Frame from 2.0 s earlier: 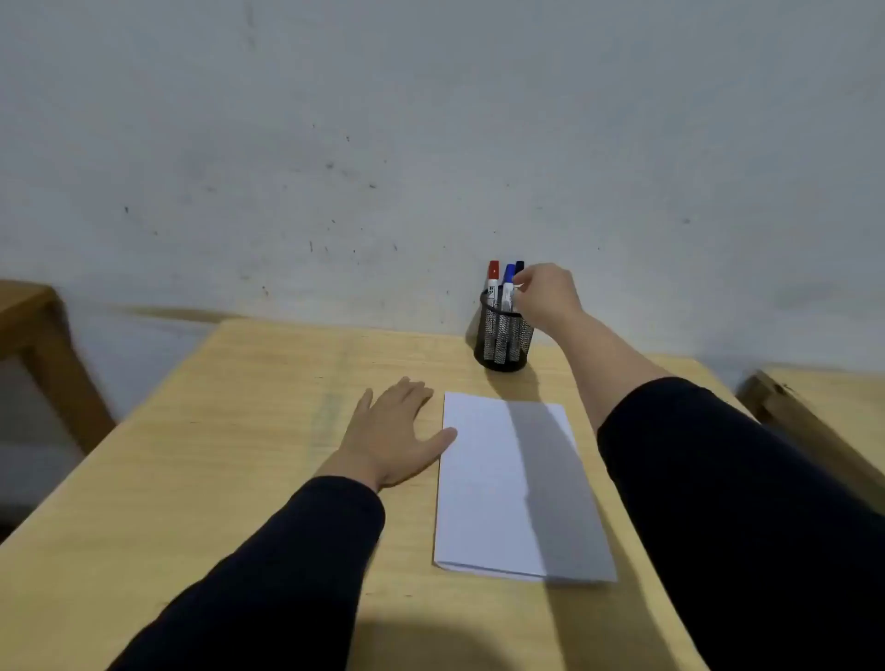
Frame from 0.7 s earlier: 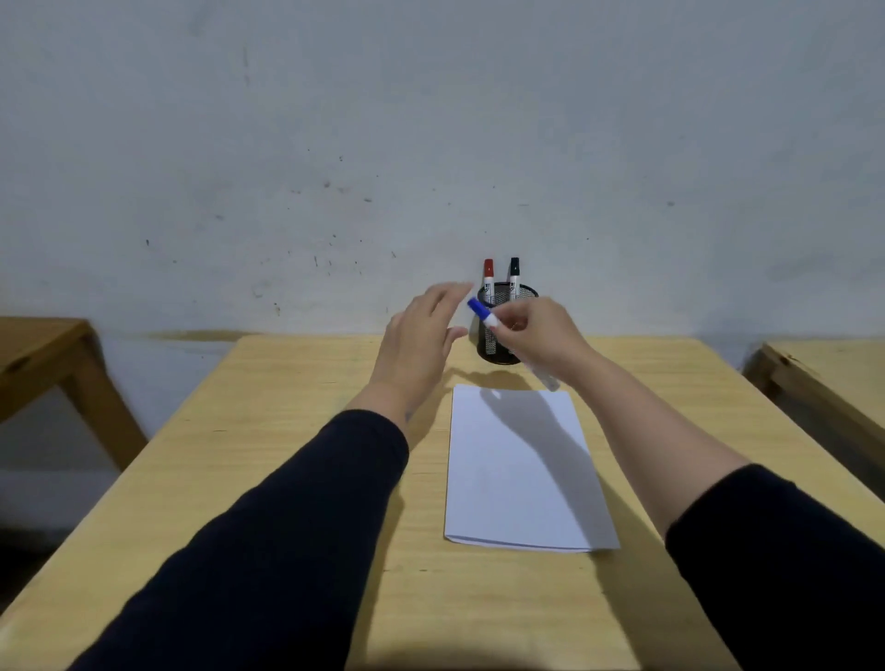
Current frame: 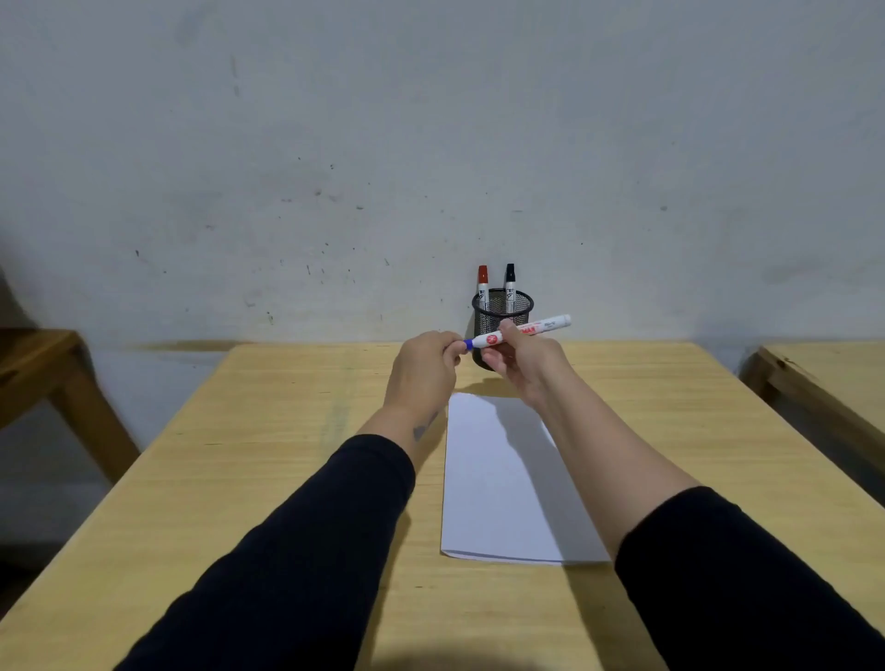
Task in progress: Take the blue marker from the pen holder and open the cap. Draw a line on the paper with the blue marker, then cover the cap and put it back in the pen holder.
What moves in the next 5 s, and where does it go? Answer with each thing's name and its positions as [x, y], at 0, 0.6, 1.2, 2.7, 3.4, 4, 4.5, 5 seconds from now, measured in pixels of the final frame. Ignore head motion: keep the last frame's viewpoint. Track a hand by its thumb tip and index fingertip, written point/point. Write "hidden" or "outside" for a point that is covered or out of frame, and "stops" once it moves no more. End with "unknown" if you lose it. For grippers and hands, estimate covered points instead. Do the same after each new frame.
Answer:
blue marker with white barrel: [517, 332] [546, 338] [492, 351] [540, 328] [517, 332] [499, 290] [500, 257] [492, 293]
blue marker cap: [466, 344] [456, 368] [457, 386] [468, 345] [464, 342] [470, 286] [506, 221] [497, 271]
left hand: [454, 341]/[466, 354] [455, 372]/[461, 373] [448, 413]/[421, 374] [459, 345]/[461, 340] [459, 344]/[464, 338] [465, 285]/[474, 283] [507, 319]/[482, 286] [509, 322]/[493, 291]
right hand: [501, 323]/[496, 336] [524, 326]/[521, 347] [465, 347]/[464, 366] [508, 335]/[510, 336] [483, 338]/[485, 337] [493, 292]/[490, 283] [502, 243]/[505, 235] [499, 286]/[508, 275]

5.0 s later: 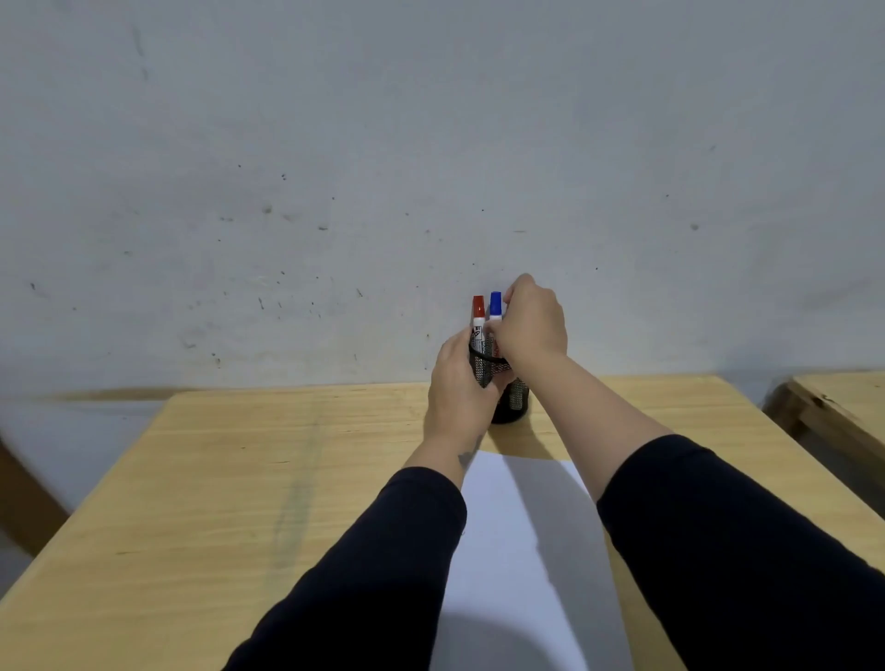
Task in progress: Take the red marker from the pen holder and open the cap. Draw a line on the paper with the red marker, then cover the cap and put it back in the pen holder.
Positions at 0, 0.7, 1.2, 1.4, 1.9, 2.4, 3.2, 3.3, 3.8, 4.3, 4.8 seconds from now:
blue marker with white barrel: [494, 340] [507, 353] stops
red marker with white barrel: [478, 346] [489, 296] [528, 371] [506, 384] [520, 383] [526, 383] [532, 373] [530, 379] [511, 408] [493, 414] [489, 415]
red marker cap: [478, 306] [488, 247] [492, 322] [479, 363] [457, 383] [463, 395] [428, 447] stops
left hand: [512, 367]/[491, 327] [516, 369]/[484, 336] [485, 312]/[486, 293] [477, 360]/[483, 348] [452, 379]/[454, 369] [459, 395]/[470, 391] [413, 441]/[427, 428] [417, 438]/[437, 415] [446, 471]/[395, 417] [445, 480]/[405, 430] [446, 481]/[406, 435]
right hand: [498, 320]/[508, 305] [490, 264]/[490, 261] [499, 330]/[486, 326] [497, 372]/[483, 364] [494, 369]/[486, 386] [499, 376]/[487, 378] [511, 366]/[502, 384] [506, 368]/[501, 391] [484, 392]/[469, 396] [460, 416]/[459, 450] [461, 420]/[458, 446]

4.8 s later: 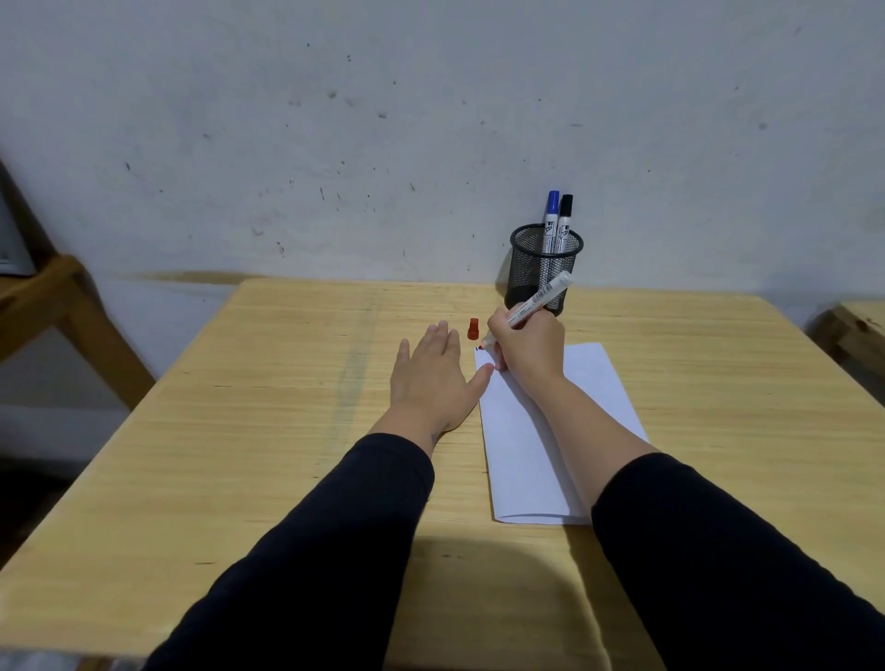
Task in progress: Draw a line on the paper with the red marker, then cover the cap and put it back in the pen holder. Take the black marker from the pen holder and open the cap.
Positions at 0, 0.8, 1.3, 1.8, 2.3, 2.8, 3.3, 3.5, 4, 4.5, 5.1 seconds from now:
red marker with white barrel: [528, 307] [592, 284] [588, 262] [582, 273] [553, 239] [569, 157] [529, 246] stops
red marker cap: [473, 328] [475, 325] [507, 265] [514, 273] [504, 229] [581, 89] [527, 201] stops
black marker with white barrel: [561, 245] [561, 245] [561, 245] [561, 245] [561, 245] [561, 245] [561, 242] [561, 241] [580, 175] [595, 200] [590, 220]
black marker cap: [566, 205] [566, 205] [566, 205] [566, 205] [566, 205] [566, 205] [566, 203] [566, 203] [589, 138] [572, 159] [520, 203]
left hand: [484, 362]/[450, 324] [474, 328]/[479, 318] [504, 266]/[507, 255] [510, 276]/[517, 268] [499, 224]/[507, 223] [545, 255]/[493, 219] [560, 271]/[531, 242] [556, 274]/[526, 245] [557, 275]/[528, 242] [536, 186]/[536, 143] [531, 209]/[525, 198]
right hand: [502, 310]/[496, 335] [551, 287]/[555, 284] [544, 262]/[545, 258] [536, 272]/[538, 270] [548, 240]/[553, 219] [570, 129]/[572, 125] [535, 215]/[541, 219] [561, 204]/[581, 198] [576, 157]/[583, 160] [566, 186]/[568, 184] [571, 224]/[554, 249]

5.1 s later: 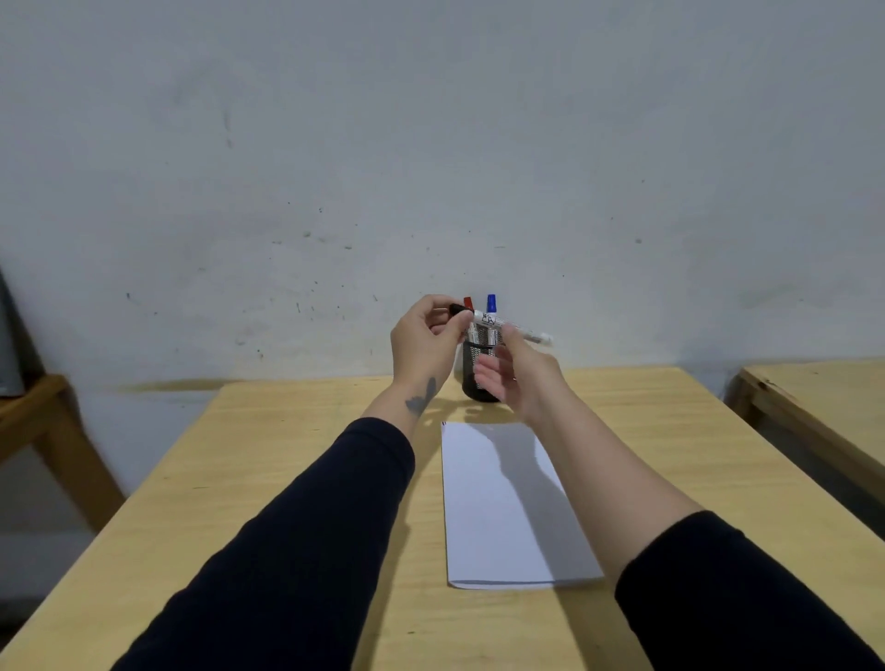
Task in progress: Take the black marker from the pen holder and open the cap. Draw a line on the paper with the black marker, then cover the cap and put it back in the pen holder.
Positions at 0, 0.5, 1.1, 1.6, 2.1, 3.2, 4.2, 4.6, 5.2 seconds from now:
black marker with white barrel: [501, 327] [511, 346] [516, 360] [512, 351] [498, 384] [496, 386] [542, 329] [538, 321] [499, 325]
black marker cap: [458, 311] [461, 351] [448, 378] [443, 416] [448, 418] [448, 418] [454, 328] [472, 326] [460, 321]
left hand: [466, 315]/[461, 308] [457, 357]/[463, 351] [446, 376]/[447, 388] [424, 423]/[434, 414] [457, 437]/[421, 406] [440, 435]/[420, 404] [445, 324]/[448, 315] [468, 330]/[472, 321] [453, 321]/[457, 318]
right hand: [500, 324]/[489, 344] [495, 339]/[488, 343] [506, 355]/[499, 358] [499, 342]/[498, 354] [477, 370]/[465, 377] [469, 387]/[463, 402] [504, 332]/[508, 330] [499, 322]/[498, 321] [490, 332]/[505, 347]

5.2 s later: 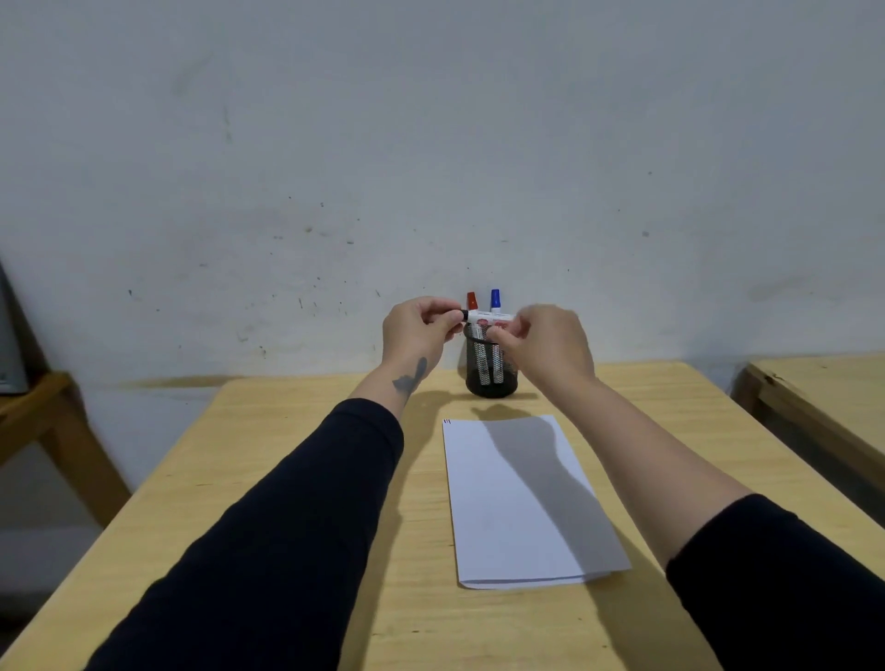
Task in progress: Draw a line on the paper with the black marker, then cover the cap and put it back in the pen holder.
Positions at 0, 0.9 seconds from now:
black marker cap: [462, 315] [501, 290]
left hand: [455, 316]/[460, 312] [515, 353]/[483, 321]
right hand: [492, 326]/[508, 342] [501, 309]/[504, 301]

